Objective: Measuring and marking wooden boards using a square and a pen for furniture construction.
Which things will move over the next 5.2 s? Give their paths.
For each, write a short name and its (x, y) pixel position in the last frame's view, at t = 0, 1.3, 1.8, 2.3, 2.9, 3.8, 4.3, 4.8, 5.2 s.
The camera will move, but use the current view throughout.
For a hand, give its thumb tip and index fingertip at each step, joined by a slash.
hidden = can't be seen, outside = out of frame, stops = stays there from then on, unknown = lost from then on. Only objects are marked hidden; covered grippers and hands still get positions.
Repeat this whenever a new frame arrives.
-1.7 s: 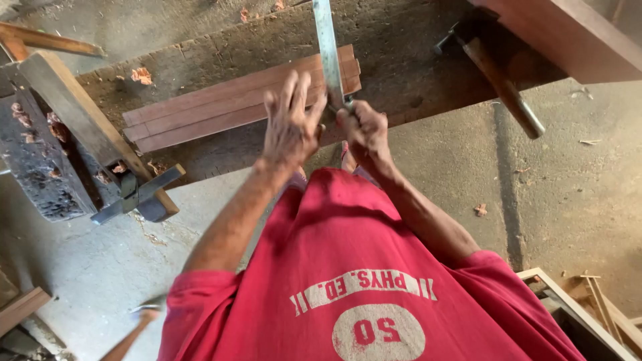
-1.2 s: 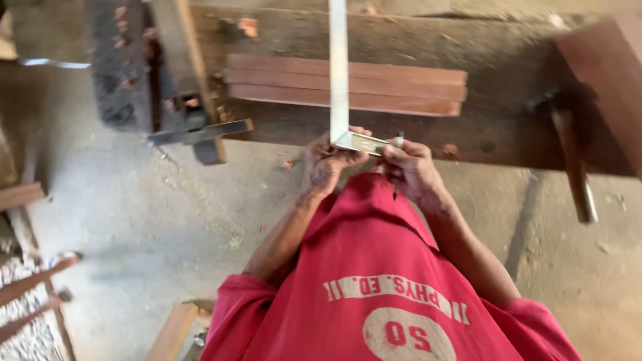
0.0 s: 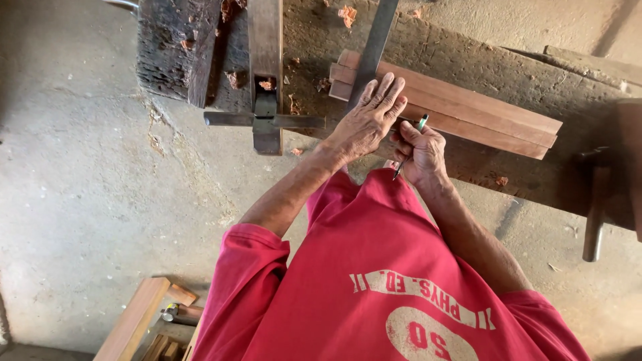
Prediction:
metal try square: (372, 55) (369, 55) (372, 54) (372, 53) (364, 74) (359, 86) (371, 52) (367, 48) (367, 48)
ballpoint pen: (410, 147) (412, 141) (490, 102) (443, 40) (354, 54) (358, 43) (382, 32) (408, 23) (408, 25)
right hand: (406, 123)/(405, 125) (410, 115)/(403, 121) (495, 77)/(483, 91) (455, 27)/(446, 27) (343, 44)/(357, 49) (348, 27)/(363, 33) (392, 3)/outside outside outside

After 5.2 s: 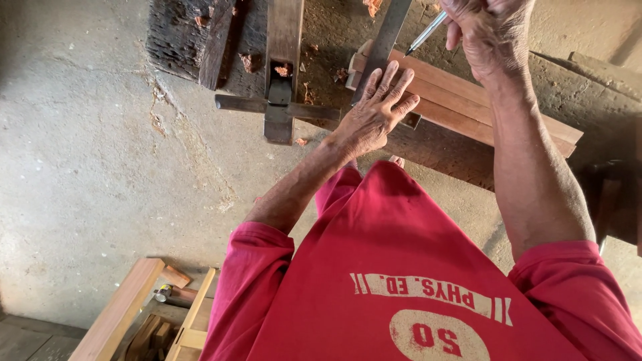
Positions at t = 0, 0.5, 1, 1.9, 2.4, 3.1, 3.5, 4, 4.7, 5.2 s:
metal try square: (384, 45) (382, 47) (379, 48) (365, 76) (369, 65) (377, 47) (464, 118) (531, 163) (521, 147) (517, 147)
ballpoint pen: (433, 25) (426, 27) (397, 27) (367, 44) (370, 39) (484, 70) (474, 170) (542, 235) (541, 217) (612, 232)
left hand: (385, 114)/(417, 96) (388, 112)/(416, 95) (391, 112)/(417, 95) (384, 112)/(416, 93) (384, 113)/(415, 98) (386, 124)/(413, 108) (479, 209)/(497, 195) (468, 230)/(473, 210) (442, 202)/(436, 191) (395, 166)/(389, 166)
right hand: outside outside (408, 5)/outside (363, 27)/(375, 41) (373, 35)/(378, 36) (496, 38)/(477, 52) (473, 175)/(462, 171) (547, 214)/(547, 217) (532, 209)/(536, 209) (595, 247)/(583, 246)

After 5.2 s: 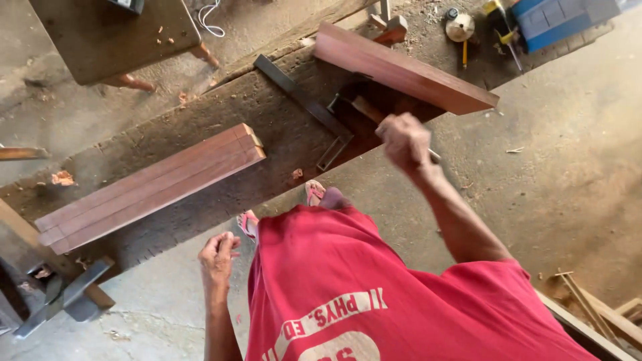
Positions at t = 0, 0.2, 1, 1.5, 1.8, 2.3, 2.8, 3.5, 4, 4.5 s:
ballpoint pen: (400, 91) (423, 69) (434, 85) (441, 96) (435, 111) (336, 147) (244, 181) hidden hidden hidden
reddish wooden board: (157, 202) (157, 202) (144, 212) (152, 224) (161, 232) (210, 232) (231, 215) (242, 208) (245, 202) (256, 192)
reddish wooden board: (403, 70) (400, 68) (391, 68) (372, 90) (366, 102) (280, 186) (231, 193) (233, 196) (235, 191) (248, 179)
left hand: (225, 233)/(229, 232) (221, 227)/(220, 226) (151, 206)/(177, 209) (164, 222)/(169, 219) (165, 236)/(172, 228) (210, 226)/(215, 227) (209, 217)/(234, 207) (176, 257)/(155, 265) (168, 250)/(153, 239) (171, 246)/(160, 238)
right hand: (390, 123)/(384, 131) (414, 84)/(428, 68) (416, 85)/(430, 86) (414, 115)/(440, 118) (408, 127)/(426, 127) (285, 194)/(300, 183) (230, 201)/(243, 193) (343, 173)/(342, 158) (326, 165)/(320, 144) (328, 158)/(325, 142)

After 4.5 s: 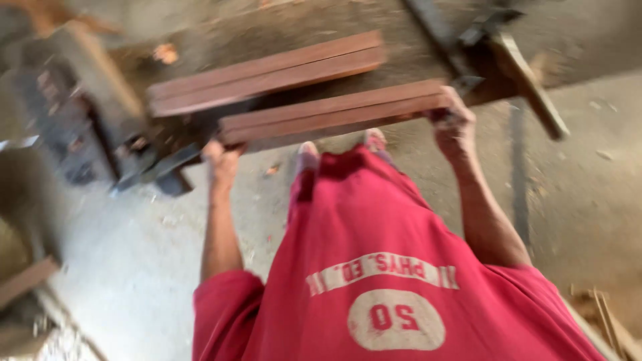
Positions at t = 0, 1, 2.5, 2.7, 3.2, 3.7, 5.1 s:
ballpoint pen: hidden (458, 118) (469, 128) (470, 128) hidden hidden (454, 188)
reddish wooden board: (335, 122) (366, 109) (351, 127) (351, 128) (357, 125) (389, 112) (410, 118)
reddish wooden board: (332, 105) (365, 93) (350, 112) (350, 113) (355, 109) (389, 96) (408, 101)
left hand: (241, 147)/(233, 136) (241, 135)/(248, 119) (275, 142)/(269, 126) (272, 144)/(269, 132) (246, 153)/(245, 149) (274, 144)/(271, 131) (268, 156)/(264, 148)
right hand: (428, 110)/(434, 90) (442, 97)/(443, 93) (462, 122)/(463, 108) (463, 122)/(463, 106) (457, 111)/(461, 100) (469, 108)/(469, 101) (434, 181)/(436, 187)

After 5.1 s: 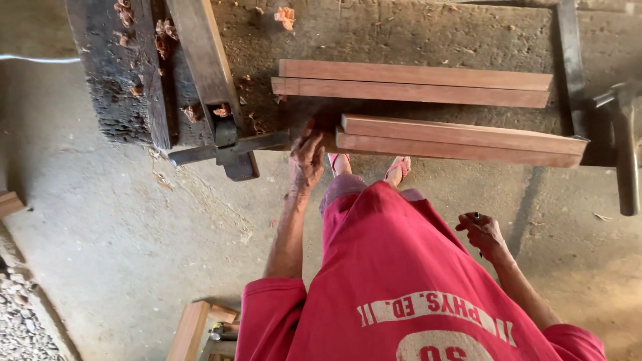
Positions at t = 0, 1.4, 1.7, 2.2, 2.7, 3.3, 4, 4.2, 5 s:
metal try square: (573, 68) (573, 68) (551, 97) (561, 122) (582, 149) (570, 121) (617, 143) (616, 153) (536, 123)
ballpoint pen: (478, 229) (548, 151) (544, 149) (550, 184) (534, 208) (525, 202) (560, 223) (557, 240) (494, 207)
reddish wooden board: (415, 74) (415, 74) (415, 74) (415, 74) (415, 74) (415, 74) (417, 33) (416, 2) hidden
reddish wooden board: (410, 92) (410, 92) (410, 92) (410, 92) (410, 92) (410, 92) (407, 61) (406, 51) (414, 41)
reddish wooden board: (458, 150) (425, 140) (425, 139) (419, 136) (425, 130) (448, 145) stops
reddish wooden board: (463, 133) (434, 122) (430, 123) (426, 118) (431, 114) (452, 129) stops
left hand: (319, 144)/(319, 135) (483, 163)/(494, 123) (487, 166)/(496, 125) (479, 160)/(485, 120) (472, 154)/(481, 115) (490, 153)/(486, 108) (411, 51)/(432, 20) (419, 36)/outside (448, 47)/outside
right hand: (462, 217)/(460, 222) (540, 148)/(562, 148) (532, 146)/(553, 148) (544, 167)/(542, 170) (541, 190)/(537, 188) (534, 179)/(531, 177) (572, 204)/(568, 210) (572, 218)/(566, 222) (501, 187)/(498, 181)

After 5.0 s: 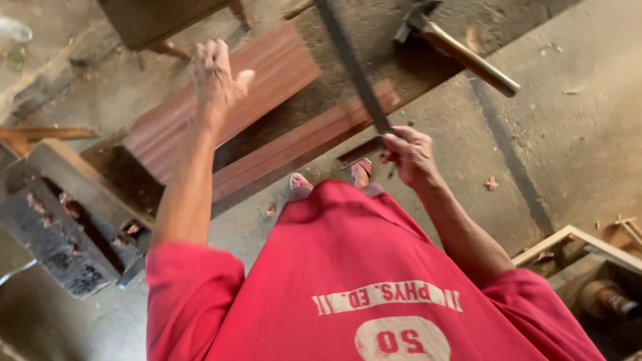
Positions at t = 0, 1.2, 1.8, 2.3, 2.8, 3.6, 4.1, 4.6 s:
metal try square: (358, 75) (354, 65) (354, 73) (353, 73) (354, 78) (354, 79) (302, 116) (278, 142)
ballpoint pen: (399, 152) (388, 134) (434, 124) (436, 106) (400, 105) (395, 125) (375, 154) (362, 174)
left hand: (257, 78)/(232, 46) (359, 146)/(370, 111) (359, 145)/(369, 112) (359, 145)/(367, 113) (358, 145)/(368, 115) (356, 145)/(365, 113) (342, 174)/(333, 163) (342, 199)/(338, 198)
right hand: (389, 135)/(386, 130) (378, 116)/(377, 120) (429, 121)/(414, 132) (433, 111)/(428, 104) (397, 111)/(397, 94) (395, 124)/(386, 130) (364, 162)/(356, 160) (345, 164)/(345, 165)

